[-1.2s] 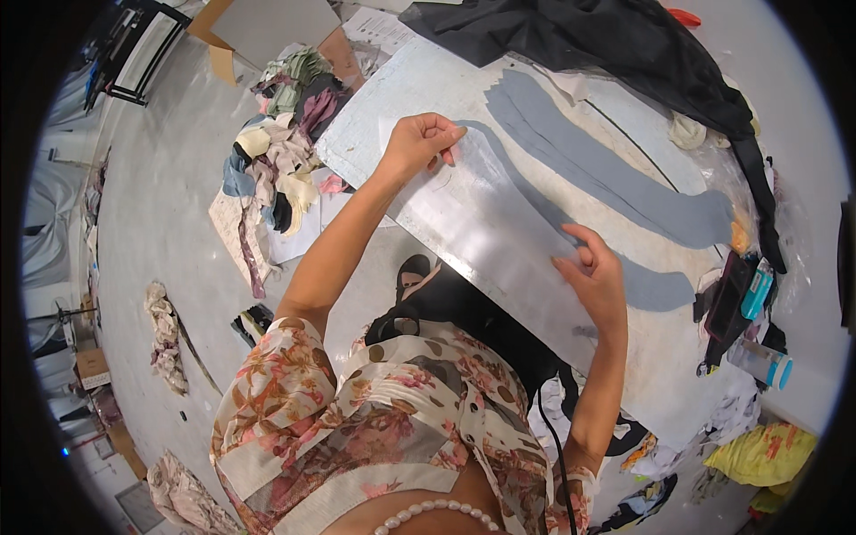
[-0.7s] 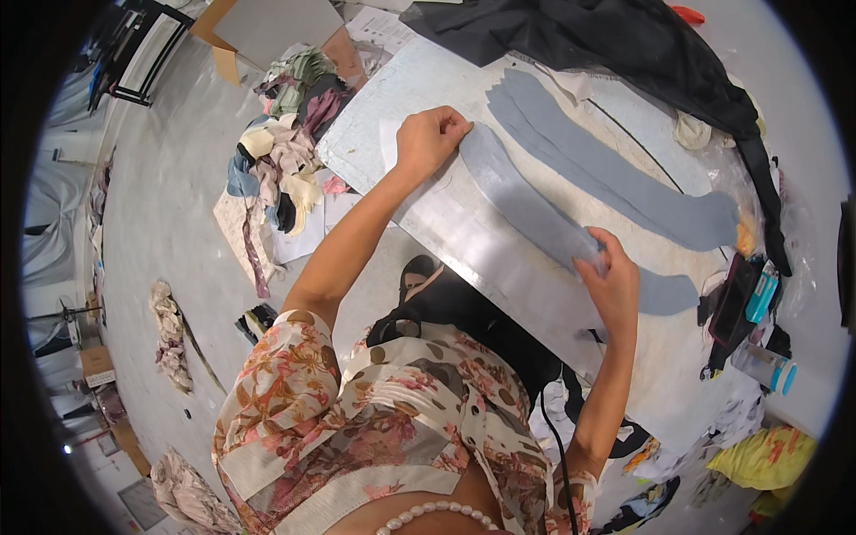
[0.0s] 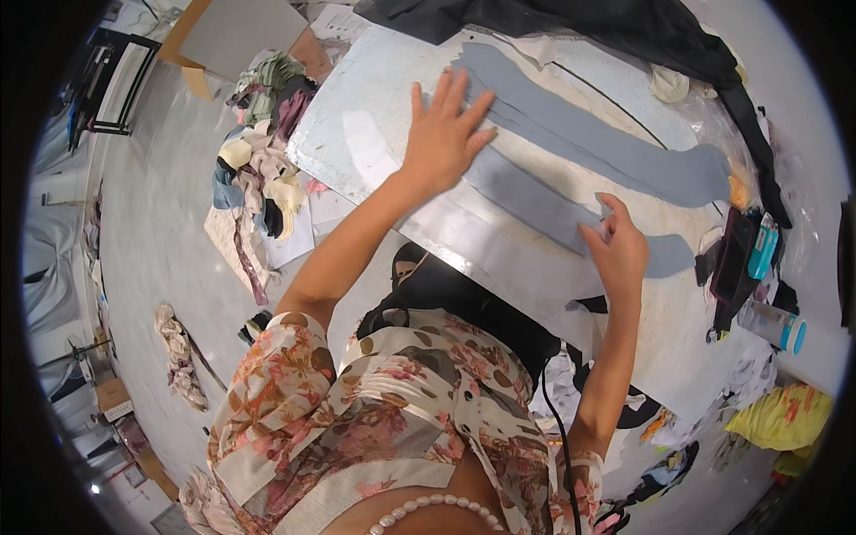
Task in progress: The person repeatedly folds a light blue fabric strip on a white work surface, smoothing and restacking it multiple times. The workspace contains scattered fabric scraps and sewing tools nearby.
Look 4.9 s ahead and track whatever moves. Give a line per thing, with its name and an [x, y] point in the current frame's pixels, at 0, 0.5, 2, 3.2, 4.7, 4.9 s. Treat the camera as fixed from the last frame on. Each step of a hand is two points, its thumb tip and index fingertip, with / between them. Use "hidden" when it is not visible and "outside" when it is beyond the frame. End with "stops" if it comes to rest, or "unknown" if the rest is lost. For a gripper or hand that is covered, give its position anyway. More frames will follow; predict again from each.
translucent white interfacing strip: [528, 207] [540, 217] [526, 198] [515, 191] hidden hidden
light blue fabric strip: hidden hidden hidden [601, 144] [519, 193] [519, 193]
left hand: [493, 134]/[490, 94] [538, 188]/[557, 154] [597, 253]/[615, 215] [469, 121]/[471, 106] [433, 110]/[425, 114] [433, 110]/[422, 111]
right hand: [584, 232]/[602, 198] [592, 232]/[611, 201] [670, 253]/[692, 238] [519, 72]/[523, 71] [583, 248]/[595, 227] [577, 243]/[589, 222]

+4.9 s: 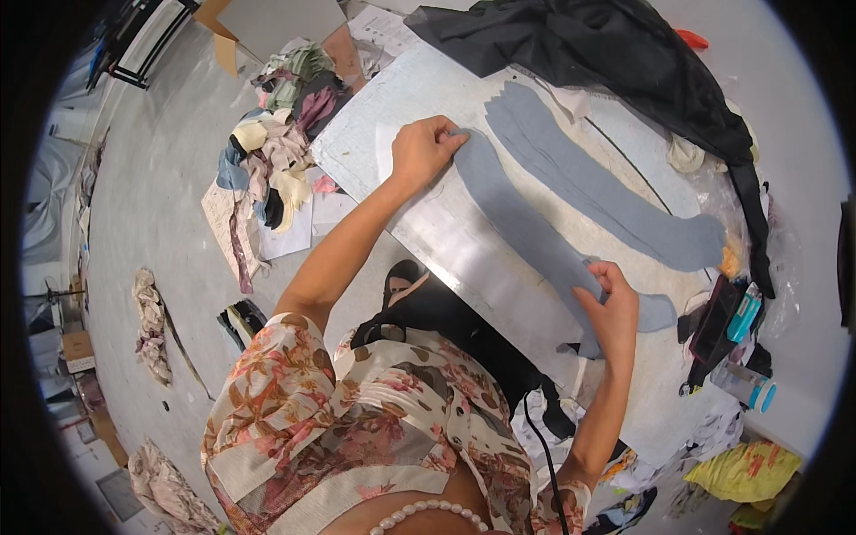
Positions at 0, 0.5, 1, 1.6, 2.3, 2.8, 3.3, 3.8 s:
light blue fabric strip: [531, 237] [541, 247] [552, 257] [560, 268] [545, 247] [538, 245] [531, 238] [531, 238]
left hand: [464, 141]/[452, 138] [508, 167]/[507, 133] [536, 210]/[552, 177] [572, 268]/[589, 235] [602, 314]/[630, 280] unknown
right hand: [575, 291]/[590, 273] [575, 290]/[593, 267] [599, 300]/[613, 278] [613, 310]/[629, 286] [638, 319]/[656, 297] [662, 316]/[680, 303] [648, 229]/[651, 224] [544, 118]/[548, 120]

